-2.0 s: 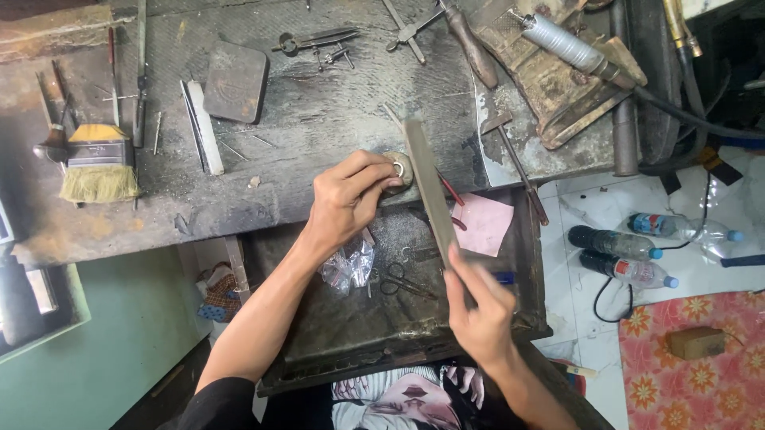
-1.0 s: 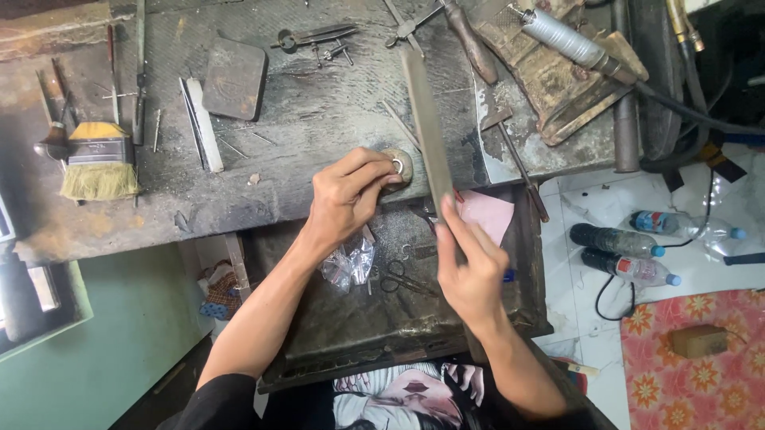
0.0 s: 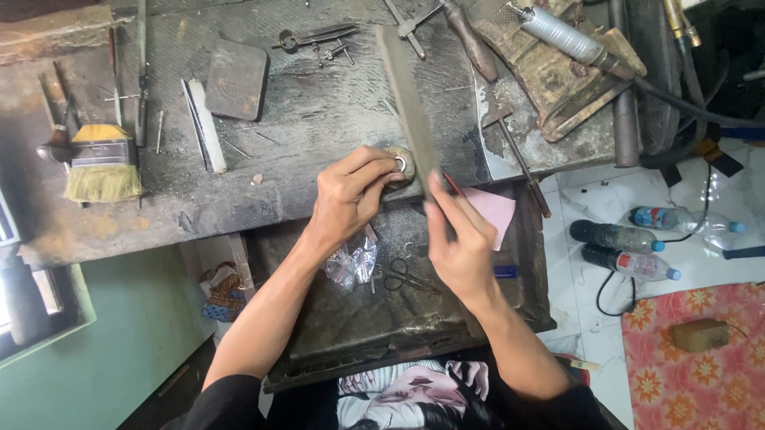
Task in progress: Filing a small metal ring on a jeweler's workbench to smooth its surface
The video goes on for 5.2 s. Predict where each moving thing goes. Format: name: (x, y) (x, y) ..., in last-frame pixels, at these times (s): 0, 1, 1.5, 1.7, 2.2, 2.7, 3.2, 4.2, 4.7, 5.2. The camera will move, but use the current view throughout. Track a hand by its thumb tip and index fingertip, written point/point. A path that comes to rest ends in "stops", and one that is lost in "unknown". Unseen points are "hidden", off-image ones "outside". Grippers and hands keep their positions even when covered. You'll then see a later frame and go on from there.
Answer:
long flat file: (415, 125) (427, 141) (454, 232) (448, 231) (446, 238) stops
left hand: (395, 170)/(399, 167) (398, 170)/(398, 173) (394, 173)/(390, 162) (396, 175)/(395, 167) (397, 177)/(396, 171) (397, 176)/(396, 169) (396, 175)/(394, 170) (401, 243)/(395, 257) (363, 241)/(402, 228) (405, 189)/(388, 173)
right hand: (428, 209)/(432, 180) (437, 216)/(436, 193) (457, 282)/(474, 263) (452, 282)/(466, 262) (448, 285)/(469, 263) (445, 279)/(465, 259) (445, 279)/(465, 257) (443, 288)/(432, 282) (345, 348)/(320, 295) (446, 288)/(467, 267)

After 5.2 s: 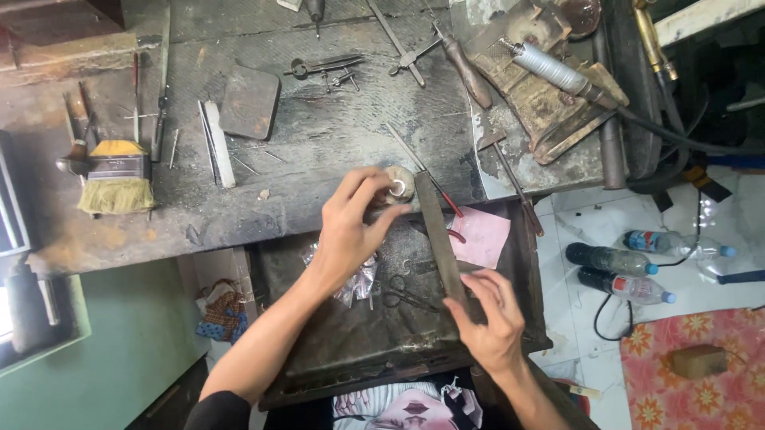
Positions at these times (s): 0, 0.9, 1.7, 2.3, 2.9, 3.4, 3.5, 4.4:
long flat file: (442, 251) (440, 244) (414, 187) (436, 209) (404, 158) (439, 214) (440, 240) (427, 165)
left hand: (407, 205)/(390, 189) (402, 190)/(399, 187) stops
right hand: (444, 303)/(465, 282) (454, 309)/(455, 282) (431, 248)/(426, 226) (448, 272)/(445, 252) (424, 232)/(427, 203) (448, 277)/(455, 254) (451, 299)/(457, 276) (440, 239)/(438, 219)

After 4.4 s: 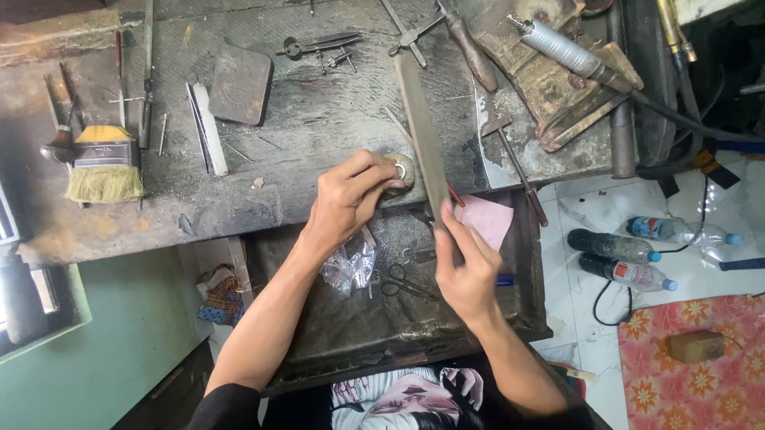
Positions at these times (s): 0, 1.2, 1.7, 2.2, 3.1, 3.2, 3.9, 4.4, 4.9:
long flat file: (427, 153) (437, 225) (401, 148) (435, 210) (427, 187) (433, 227) (394, 129) (430, 241) (390, 124)
right hand: (439, 230)/(437, 209) (445, 286)/(453, 263) (423, 221)/(418, 199) (446, 275)/(443, 253) (436, 258)/(437, 235) (437, 288)/(446, 266) (422, 205)/(417, 181) (440, 298)/(438, 277) (420, 199)/(414, 177)

